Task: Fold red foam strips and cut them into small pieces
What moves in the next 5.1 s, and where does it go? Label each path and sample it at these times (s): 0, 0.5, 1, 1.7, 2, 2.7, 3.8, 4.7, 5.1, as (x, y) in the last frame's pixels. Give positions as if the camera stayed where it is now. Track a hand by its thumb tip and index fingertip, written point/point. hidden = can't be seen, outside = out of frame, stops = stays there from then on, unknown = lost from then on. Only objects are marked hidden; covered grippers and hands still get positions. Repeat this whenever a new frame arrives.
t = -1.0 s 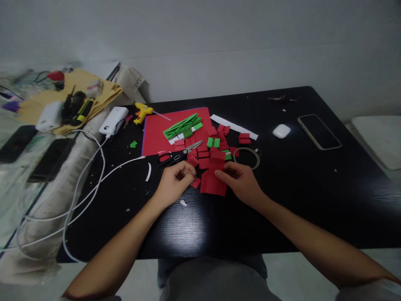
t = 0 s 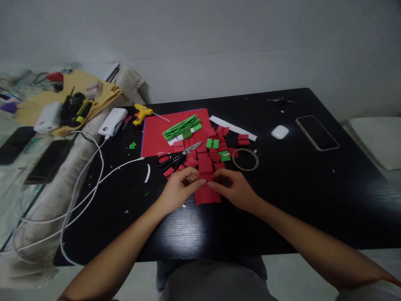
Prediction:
red creased foam strip: (206, 182) (207, 183) (206, 182) (206, 182) (202, 181) (202, 174) (199, 181) (205, 178) (208, 175)
left hand: (206, 180)/(200, 182) (205, 180)/(202, 175) (204, 177)/(196, 175) (200, 175)/(199, 173) (199, 175)/(195, 174) (200, 178)/(194, 168) (200, 182)/(199, 179) (192, 175)/(205, 177) (194, 175)/(200, 177)
right hand: (206, 185)/(210, 184) (210, 179)/(211, 174) (208, 179)/(210, 177) (207, 188)/(214, 177) (207, 188)/(209, 179) (209, 183)/(208, 170) (216, 176)/(213, 166) (211, 178)/(214, 174) (211, 179)/(213, 173)

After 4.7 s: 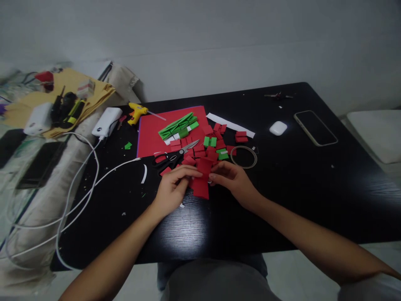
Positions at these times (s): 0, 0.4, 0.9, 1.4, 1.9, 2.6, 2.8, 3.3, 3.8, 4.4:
left hand: (189, 175)/(202, 176) (191, 175)/(198, 176) (202, 181)/(196, 174) (196, 175)/(198, 172) (199, 180)/(201, 172) (200, 179)/(197, 177) (198, 178)/(194, 176) (203, 182)/(205, 174) stops

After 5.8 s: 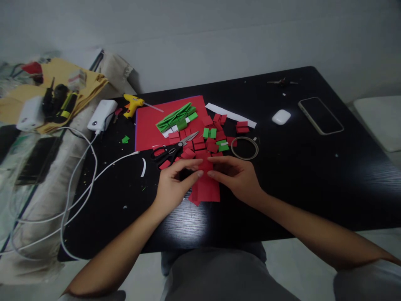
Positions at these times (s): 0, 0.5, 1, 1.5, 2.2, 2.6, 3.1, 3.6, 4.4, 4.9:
red creased foam strip: (206, 178) (207, 177) (205, 175) (206, 167) (205, 178) (204, 177) (203, 175) (204, 176) (206, 181) (207, 185)
left hand: (203, 172)/(201, 162) (201, 169)/(198, 166) (200, 170)/(200, 168) (201, 170)/(193, 167) (200, 172)/(199, 171) (207, 177)/(206, 169) (203, 174)/(203, 167) stops
right hand: (207, 175)/(207, 160) (208, 176)/(216, 161) (207, 171)/(211, 168) (207, 173)/(210, 169) (208, 173)/(218, 165) (207, 175)/(216, 170) (205, 177)/(206, 170) stops

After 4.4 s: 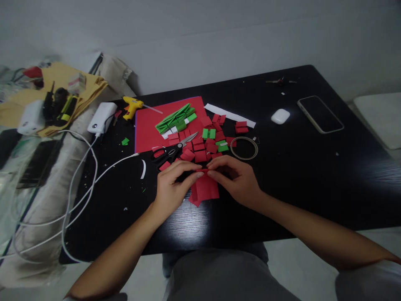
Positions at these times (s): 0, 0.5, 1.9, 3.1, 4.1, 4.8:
red creased foam strip: (206, 182) (206, 186) (208, 173) stops

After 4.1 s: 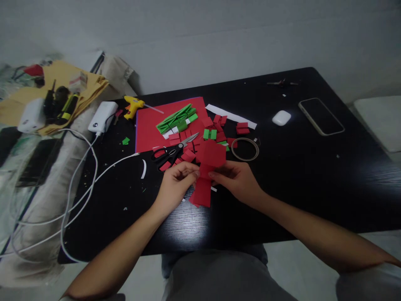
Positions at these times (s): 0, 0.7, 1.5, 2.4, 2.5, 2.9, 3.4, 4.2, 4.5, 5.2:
red creased foam strip: (207, 173) (206, 173) (207, 171) (210, 188) (208, 189) (209, 189) (210, 187) (203, 177) (198, 170) (208, 172)
left hand: (201, 172)/(201, 173) (198, 173)/(199, 174) (202, 174)/(199, 172) (200, 174)/(202, 169) (202, 175)/(203, 172) (202, 175)/(204, 174) (204, 177)/(204, 175) (204, 182)/(210, 182) (198, 175)/(194, 158) (199, 181)/(208, 179)
right hand: (207, 175)/(204, 169) (206, 177)/(205, 170) (207, 176)/(205, 168) (210, 175)/(207, 174) (209, 176)/(206, 174) (209, 177)/(207, 175) (208, 176)/(207, 176) (208, 176)/(207, 171) (208, 175)/(210, 166) (210, 173)/(215, 170)

